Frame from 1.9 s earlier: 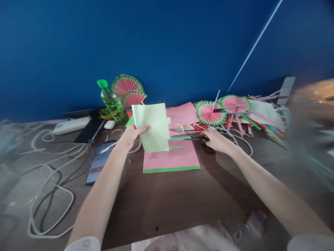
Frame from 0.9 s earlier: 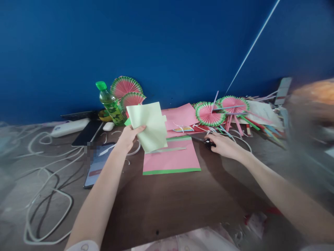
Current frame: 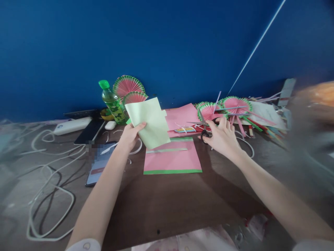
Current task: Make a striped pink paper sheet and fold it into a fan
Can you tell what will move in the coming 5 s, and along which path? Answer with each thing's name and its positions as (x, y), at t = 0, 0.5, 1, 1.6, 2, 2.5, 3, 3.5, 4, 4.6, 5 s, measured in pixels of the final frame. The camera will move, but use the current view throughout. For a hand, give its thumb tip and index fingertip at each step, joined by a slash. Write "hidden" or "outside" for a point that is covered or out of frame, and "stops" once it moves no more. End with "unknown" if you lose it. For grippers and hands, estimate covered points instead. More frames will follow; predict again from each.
light green paper sheet: (150, 123) (153, 122) (155, 123) (157, 125) (157, 125) (156, 124) (156, 124) (155, 123) (157, 124) (146, 121) (156, 132)
black-handled scissors: (205, 130) (179, 140) (179, 138) (180, 138) (180, 137) (179, 138) (179, 138) (179, 138) (179, 138) (186, 147) (191, 141)
left hand: (147, 123)/(145, 121) (149, 123)/(148, 120) (151, 124)/(150, 121) (153, 125)/(151, 123) (154, 126)/(151, 124) (153, 126)/(151, 123) (153, 126)/(151, 125) (153, 125)/(151, 124) (155, 127)/(152, 123) (146, 124)/(142, 120) (155, 133)/(153, 129)
right hand: (201, 135)/(205, 123) (178, 147)/(176, 145) (177, 144)/(174, 143) (178, 142)/(174, 142) (178, 142)/(177, 144) (177, 143)/(176, 143) (177, 143)/(179, 144) (175, 144)/(173, 142) (174, 144)/(174, 143) (188, 150)/(184, 152) (194, 145)/(188, 148)

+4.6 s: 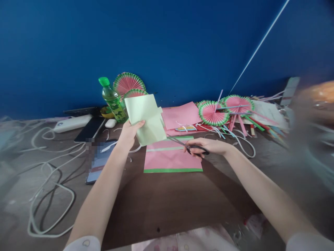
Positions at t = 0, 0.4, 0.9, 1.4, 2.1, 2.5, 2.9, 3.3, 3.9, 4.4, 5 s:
light green paper sheet: (146, 119) (157, 130) (159, 132) (160, 133) (160, 133) (160, 133) (151, 126) (144, 117) (154, 121) stops
black-handled scissors: (187, 146) (192, 140) (187, 141) (185, 141) (185, 141) (185, 142) (191, 141) (195, 140) (194, 141) (192, 140) (210, 138)
left hand: (147, 122)/(142, 118) (156, 131)/(153, 127) (158, 132)/(156, 129) (159, 133)/(157, 129) (160, 134)/(157, 130) (160, 134)/(157, 130) (150, 127)/(148, 123) (144, 120)/(138, 112) (151, 122)/(138, 107) (179, 138)/(176, 141) (165, 157)/(173, 148)
right hand: (189, 149)/(185, 151) (195, 143)/(189, 147) (190, 146)/(186, 148) (188, 147)/(184, 149) (188, 148)/(185, 149) (188, 149)/(184, 149) (193, 145)/(188, 147) (197, 144)/(191, 147) (195, 145)/(189, 146) (192, 143)/(187, 146) (213, 142)/(207, 135)

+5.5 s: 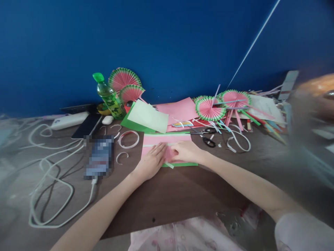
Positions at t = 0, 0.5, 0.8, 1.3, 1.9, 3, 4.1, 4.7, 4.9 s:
small light green paper piece: (170, 165) (178, 157) (186, 147) (185, 145) (187, 143) (176, 135) (157, 146) (154, 147) (157, 146)
left hand: (164, 157)/(168, 147) (164, 158)/(167, 147) (165, 158)/(167, 147) (165, 158)/(168, 147) (165, 158)/(167, 147) (143, 149)/(151, 141) (141, 154)/(146, 148) (143, 155)/(150, 148) (139, 150)/(145, 145)
right hand: (169, 161)/(178, 156) (175, 160)/(183, 152) (186, 149)/(194, 140) (185, 146)/(194, 137) (187, 145)/(194, 138) (178, 136)/(179, 139) (161, 148)/(157, 150) (159, 148)/(157, 150) (162, 147)/(159, 150)

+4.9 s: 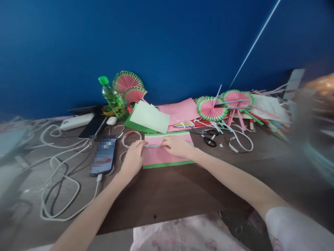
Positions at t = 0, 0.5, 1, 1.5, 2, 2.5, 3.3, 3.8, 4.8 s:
roll of white tape: (131, 139) (141, 134) (167, 123) (166, 125) (165, 126) (167, 126) (162, 128) (159, 129) (155, 122)
strip of white tape: hidden hidden hidden hidden hidden hidden (176, 116) (174, 118) (176, 123)
left hand: (141, 149)/(147, 144) (142, 141)/(139, 144) (171, 132)/(173, 132) (171, 137)/(173, 140) (168, 139)/(171, 143) (165, 137)/(169, 145) (163, 133)/(166, 135) (157, 132)/(165, 133) (149, 124)/(154, 129)
right hand: (164, 146)/(160, 149) (169, 128)/(165, 130) (172, 121)/(164, 115) (175, 120)/(165, 112) (168, 126)/(167, 118) (169, 132)/(163, 113) (183, 108)/(184, 108) (184, 111)/(186, 111) (193, 134)/(192, 133)

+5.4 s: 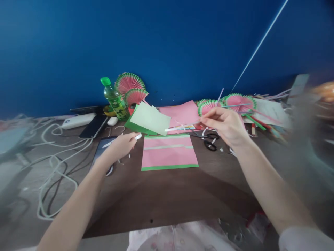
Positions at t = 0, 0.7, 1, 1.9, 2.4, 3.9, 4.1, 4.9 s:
strip of white tape: (183, 127) (177, 136) (179, 139) (180, 141) (181, 138) (183, 143) stops
left hand: (135, 141)/(138, 145) (168, 137)/(167, 140) (171, 140)/(170, 142) (174, 142)/(171, 145) (173, 140)/(171, 143) (173, 144)/(172, 146) stops
right hand: (200, 120)/(204, 120) (187, 134)/(189, 134) (188, 137)/(190, 137) (190, 140)/(192, 141) (189, 136)/(192, 140) (191, 142)/(194, 144) stops

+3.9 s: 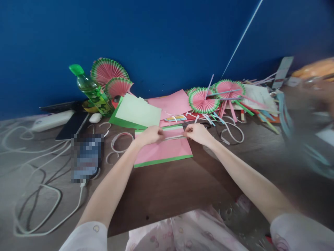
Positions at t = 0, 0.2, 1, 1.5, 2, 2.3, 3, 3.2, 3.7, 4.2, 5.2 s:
left hand: (164, 138)/(163, 141) (164, 138)/(163, 140) (165, 136)/(164, 139) (164, 138)/(162, 141) (163, 139)/(161, 142) (162, 140)/(161, 141) (162, 140)/(162, 141) (163, 140)/(161, 141) (162, 140)/(162, 142) (162, 141)/(161, 143) (164, 143)/(156, 141)

